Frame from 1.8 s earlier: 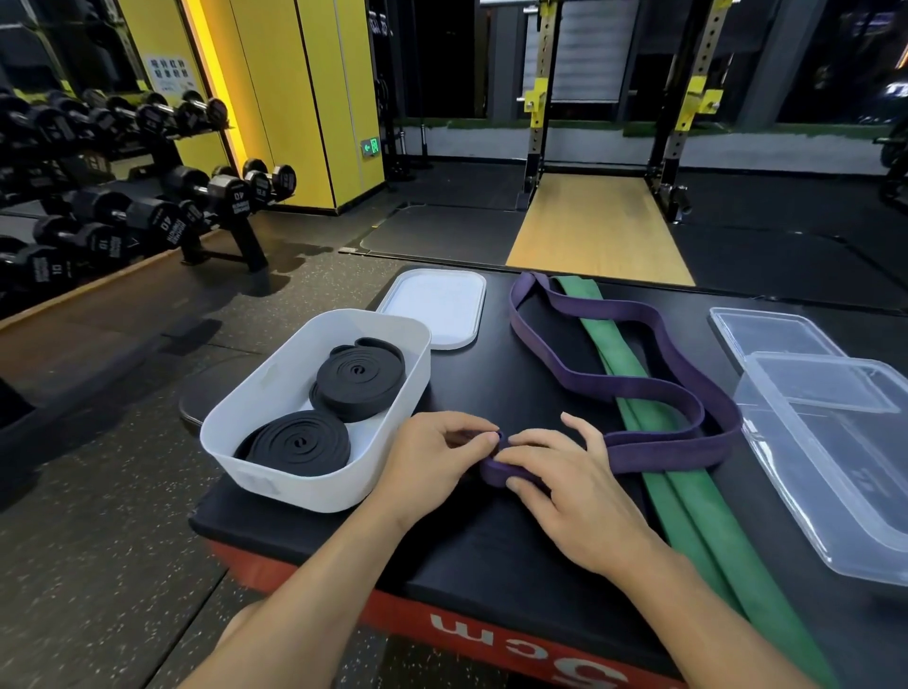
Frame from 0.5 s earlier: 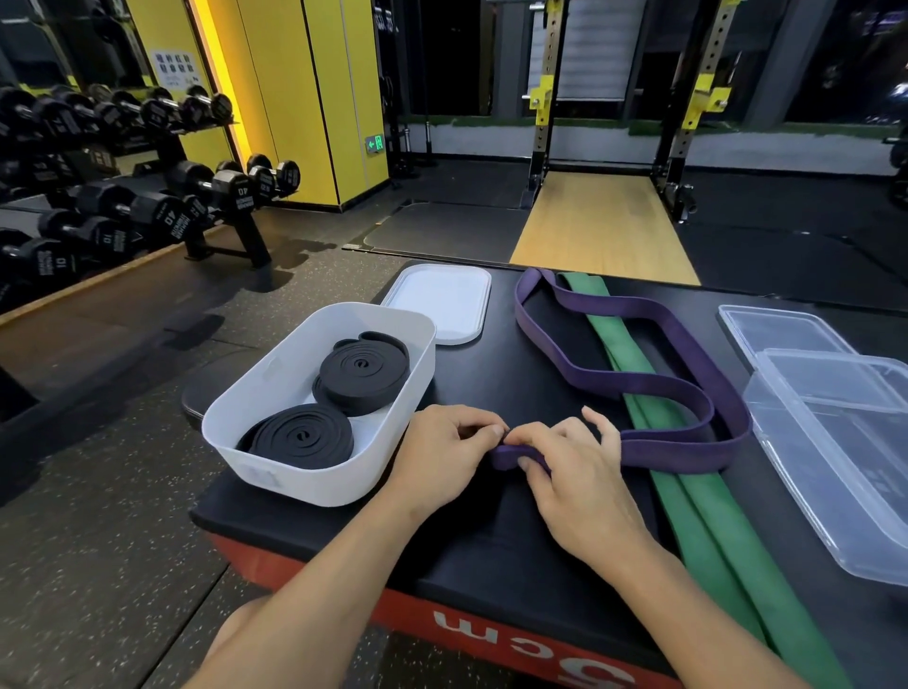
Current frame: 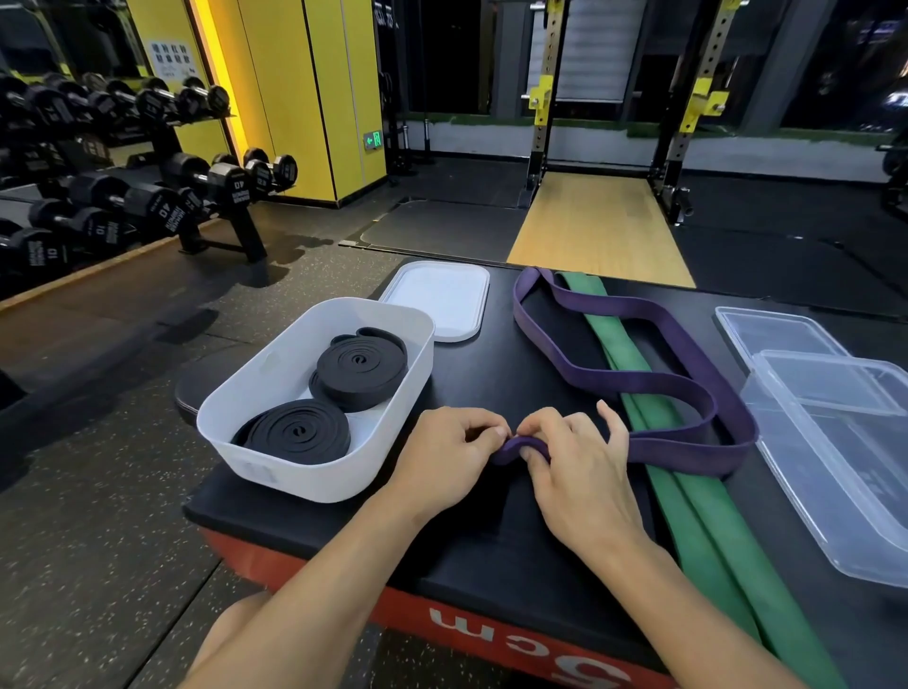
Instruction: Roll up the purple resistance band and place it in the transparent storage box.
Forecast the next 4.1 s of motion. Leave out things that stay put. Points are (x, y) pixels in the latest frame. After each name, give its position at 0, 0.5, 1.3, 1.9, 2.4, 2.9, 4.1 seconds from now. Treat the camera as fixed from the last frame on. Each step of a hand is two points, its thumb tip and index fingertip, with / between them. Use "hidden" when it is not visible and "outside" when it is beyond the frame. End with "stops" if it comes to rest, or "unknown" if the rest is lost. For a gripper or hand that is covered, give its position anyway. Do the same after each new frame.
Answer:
left hand: (500, 429)/(516, 447) (508, 461)/(500, 448) (492, 468)/(504, 429) (503, 466)/(498, 414) (478, 455)/(484, 427) (506, 439)/(501, 424) (523, 440)/(514, 435)
right hand: (525, 445)/(522, 433) (527, 444)/(524, 433) (517, 465)/(513, 448) (520, 464)/(501, 444) (503, 480)/(519, 464) (496, 471)/(522, 430) (526, 466)/(517, 445)

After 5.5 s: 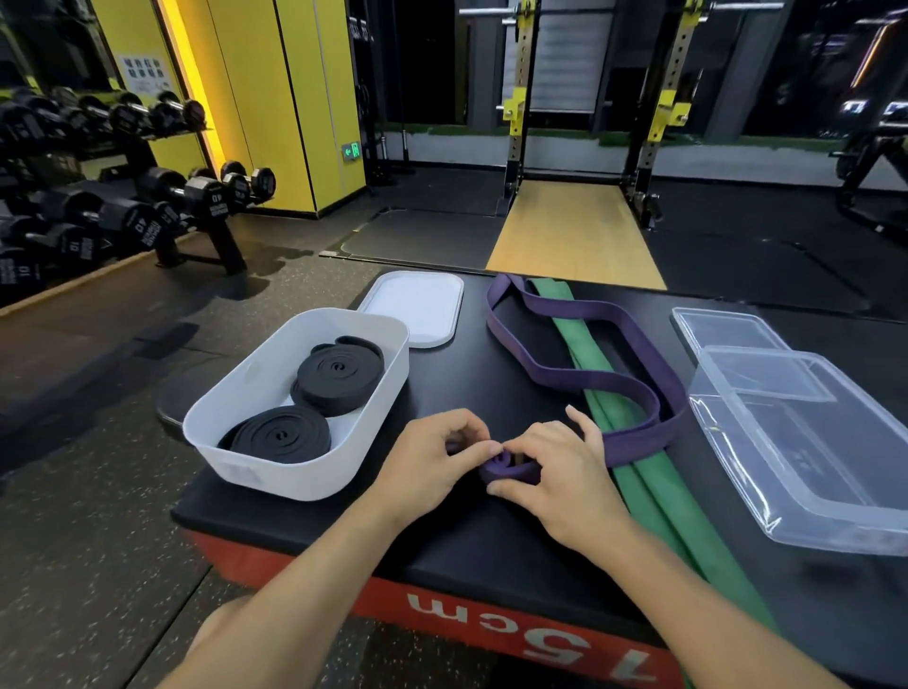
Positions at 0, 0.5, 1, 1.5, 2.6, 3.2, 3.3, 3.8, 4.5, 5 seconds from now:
purple resistance band: (590, 379) (584, 378) (575, 377) (576, 375) (570, 375) (562, 375) (562, 375) (564, 375) (558, 377) (553, 377)
left hand: (497, 449)/(488, 453) (506, 459)/(495, 458) (497, 435)/(502, 452) (496, 450)/(508, 440) (496, 446)/(497, 443) (499, 449)/(497, 437) (500, 451)/(485, 436) (501, 453)/(504, 432) (503, 460)/(504, 441) (503, 468)/(491, 398)
right hand: (487, 481)/(501, 458) (485, 485)/(504, 456) (506, 477)/(496, 414) (491, 480)/(505, 450) (486, 485)/(505, 450) (514, 475)/(492, 433) (511, 475)/(489, 415) (508, 476)/(499, 438) (475, 493)/(516, 463) (489, 488)/(472, 434)

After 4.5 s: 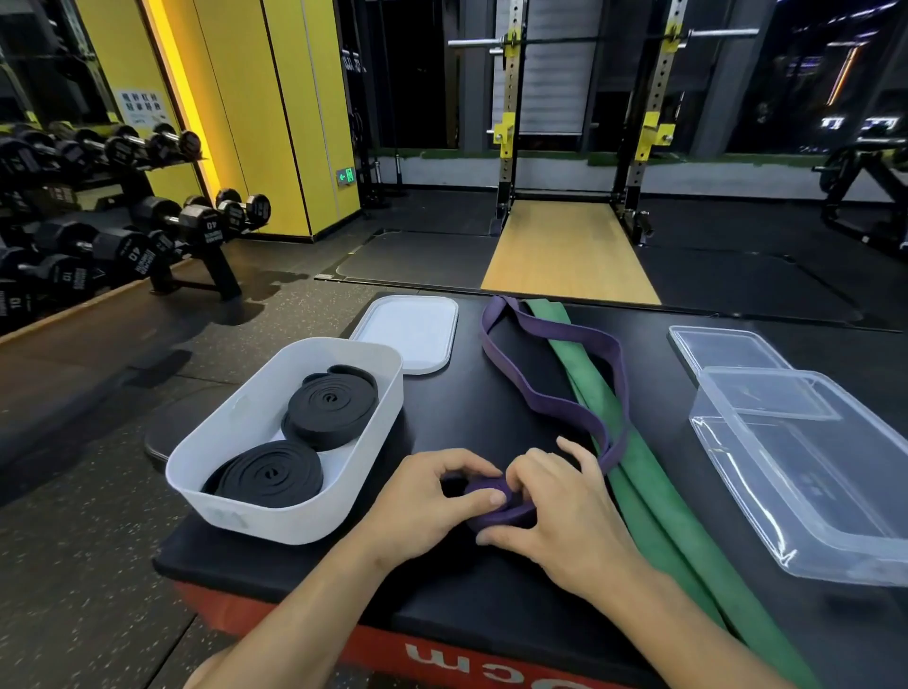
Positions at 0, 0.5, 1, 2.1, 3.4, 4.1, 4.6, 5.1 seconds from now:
purple resistance band: (556, 406) (551, 407) (548, 407) (540, 409) (495, 482) (491, 482) (496, 482) (487, 480)
left hand: (502, 496)/(503, 475) (502, 505)/(487, 430) (479, 472)/(487, 452) (486, 472)/(489, 453) (467, 467)/(480, 461) (487, 486)/(468, 449) (484, 472)/(479, 465) (488, 486)/(480, 451)
right hand: (473, 532)/(516, 499) (488, 526)/(469, 468) (450, 506)/(497, 477) (463, 518)/(500, 476) (467, 529)/(496, 478) (496, 522)/(467, 432) (483, 528)/(479, 463) (448, 525)/(505, 475)

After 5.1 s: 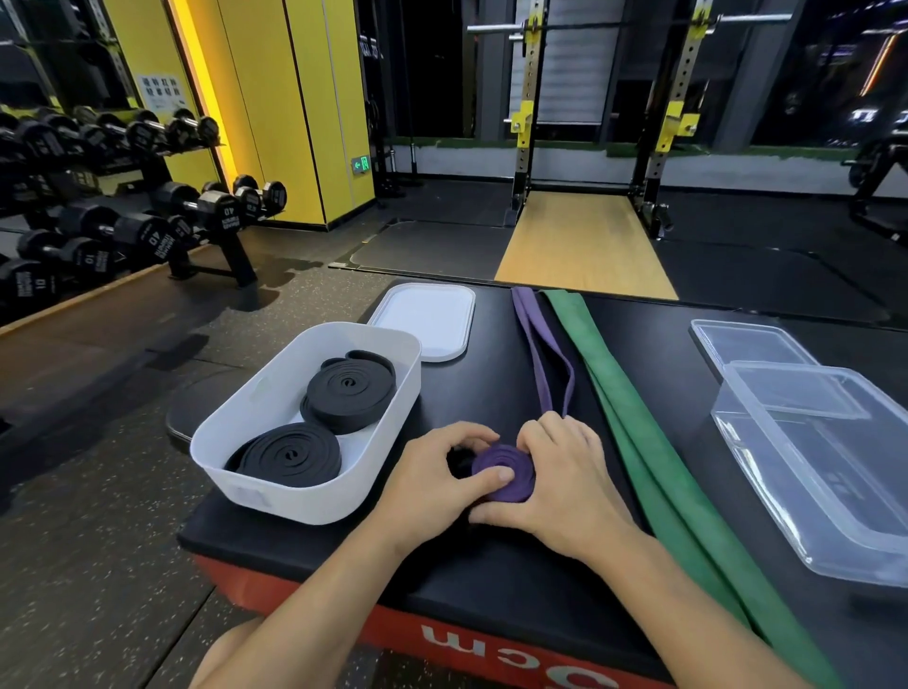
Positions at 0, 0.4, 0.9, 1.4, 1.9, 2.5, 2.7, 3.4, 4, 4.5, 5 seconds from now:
right hand: (466, 510)/(524, 463) (507, 516)/(494, 435) (462, 506)/(525, 466) (497, 511)/(492, 425) (451, 496)/(512, 460) (507, 507)/(491, 421) (503, 510)/(495, 437) (503, 515)/(504, 406) (467, 515)/(507, 456) (537, 511)/(496, 427) (518, 530)/(517, 455)

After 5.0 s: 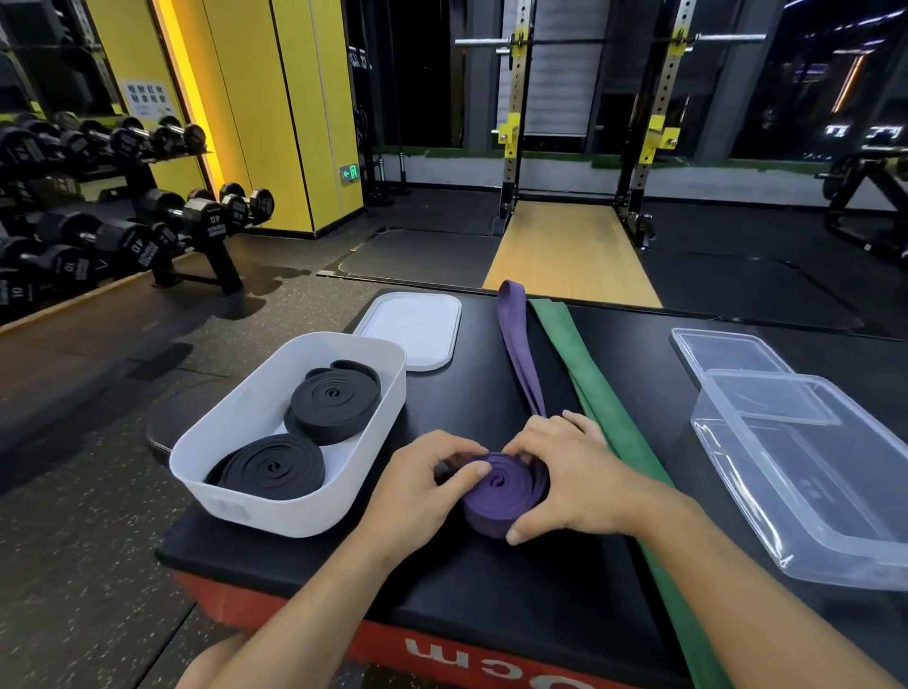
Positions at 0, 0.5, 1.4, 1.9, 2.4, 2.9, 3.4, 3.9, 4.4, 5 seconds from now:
purple resistance band: (502, 487) (481, 481) (495, 484) (483, 481) (486, 482) (495, 482) (487, 481) (491, 477) stops
left hand: (483, 466)/(488, 454) (487, 480)/(486, 443) (484, 473)/(478, 445) (486, 482)/(476, 443) (492, 484)/(462, 402) (486, 470)/(474, 439) (486, 483)/(475, 441) (486, 469)/(478, 438) (486, 473)/(474, 439) (482, 463)/(475, 436)
right hand: (500, 538)/(500, 464) (497, 520)/(503, 472) (486, 528)/(495, 462) (515, 508)/(501, 454) (520, 506)/(467, 431) (482, 527)/(511, 463) (500, 533)/(483, 431) (473, 534)/(496, 449) (484, 530)/(491, 425) (467, 527)/(505, 444)

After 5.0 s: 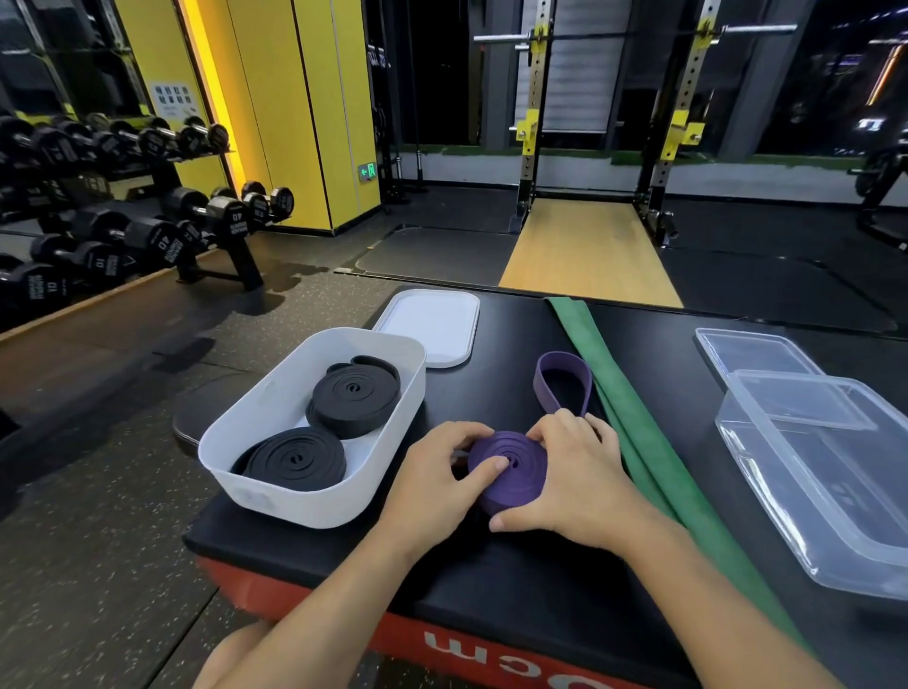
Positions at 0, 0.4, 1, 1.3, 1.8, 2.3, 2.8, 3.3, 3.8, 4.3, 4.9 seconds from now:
left hand: (502, 460)/(495, 433) (510, 470)/(496, 435) (523, 478)/(499, 431) (525, 479)/(499, 433) (523, 479)/(497, 431) (522, 480)/(499, 432) (524, 479)/(499, 427) (522, 480)/(501, 425) (521, 476)/(509, 432) (488, 411)/(534, 405) (492, 419)/(509, 429)
right hand: (487, 523)/(525, 442) (496, 521)/(516, 431) (492, 528)/(512, 431) (539, 445)/(543, 412) (544, 445)/(577, 435) (535, 436)/(549, 447) (542, 430)/(528, 426) (526, 456)/(519, 420) (492, 523)/(514, 442) (500, 516)/(529, 437) (498, 510)/(533, 427)

